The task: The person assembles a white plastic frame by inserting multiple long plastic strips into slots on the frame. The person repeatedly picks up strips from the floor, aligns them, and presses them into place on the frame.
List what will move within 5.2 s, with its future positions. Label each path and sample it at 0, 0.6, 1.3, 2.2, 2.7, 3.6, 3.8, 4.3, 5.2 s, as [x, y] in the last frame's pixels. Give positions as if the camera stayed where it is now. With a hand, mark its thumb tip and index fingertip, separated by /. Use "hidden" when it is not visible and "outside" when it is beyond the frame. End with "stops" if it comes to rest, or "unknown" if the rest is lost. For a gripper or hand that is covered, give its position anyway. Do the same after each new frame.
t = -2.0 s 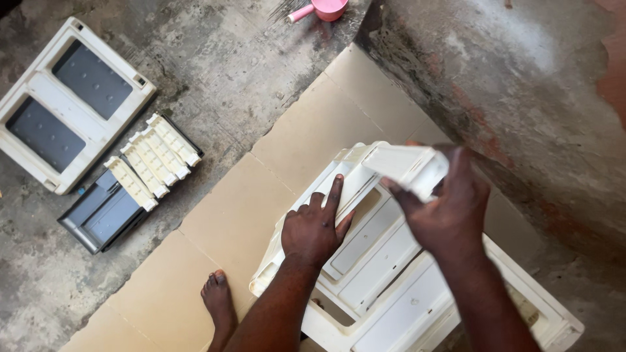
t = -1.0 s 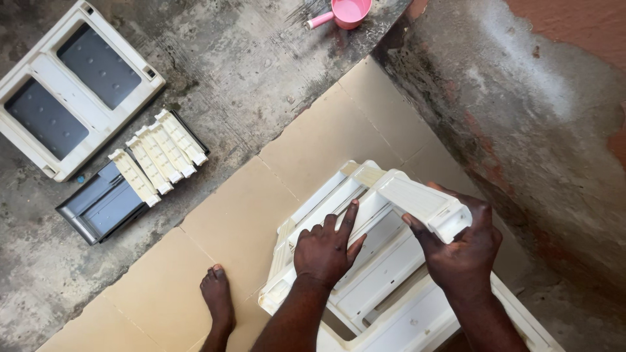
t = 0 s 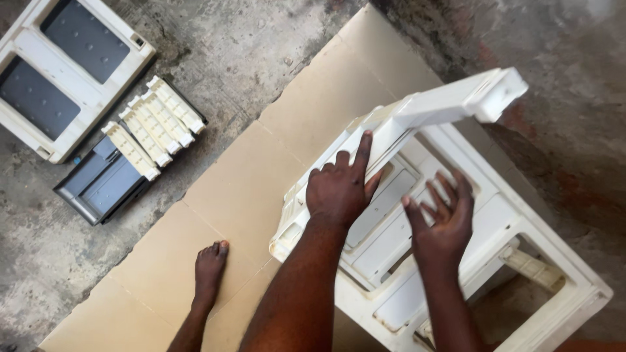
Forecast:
cream ribbed plastic strip: [131, 151] [131, 151] [131, 151] [131, 151] [149, 183] [97, 250] [114, 252] [210, 303] [306, 294]
left hand: [380, 177]/[365, 132] [395, 171]/[377, 142] [123, 334]/[120, 328] [108, 280]/[110, 281] [103, 301]/[104, 301] [110, 277]/[127, 255] [129, 287]/[140, 254] [201, 312]/[233, 274] [298, 250]/[296, 210]
right hand: [404, 202]/[453, 173] [316, 311]/[319, 301] [193, 321]/[200, 311] [169, 219]/[178, 220] [179, 207]/[182, 219] [143, 283]/[132, 295] [148, 279]/[162, 261] [226, 314]/[252, 280] [332, 284]/[353, 263]

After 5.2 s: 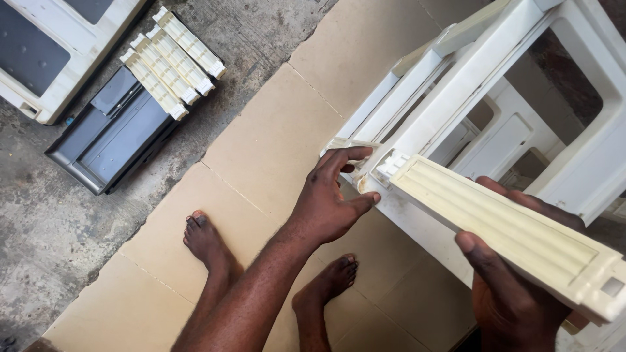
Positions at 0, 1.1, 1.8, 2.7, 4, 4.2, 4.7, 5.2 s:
cream ribbed plastic strip: [499, 235] [478, 211] [453, 200] [437, 218] hidden hidden hidden hidden
cream ribbed plastic strip: [155, 84] [155, 84] [155, 84] [155, 84] [155, 84] [155, 84] [140, 136] [56, 172]
left hand: [376, 200]/[368, 152] [389, 197]/[419, 167] [390, 186]/[405, 157] [370, 201]/[396, 151] [100, 232]/[103, 229] [93, 244]/[96, 242] [84, 249]/[86, 249] [60, 168]/[70, 174]
right hand: [463, 230]/[503, 199] [410, 208]/[445, 166] [397, 196]/[429, 158] [359, 197]/[401, 171] [180, 176]/[184, 179] [178, 169]/[183, 179] [136, 168]/[149, 173] [88, 210]/[100, 197]

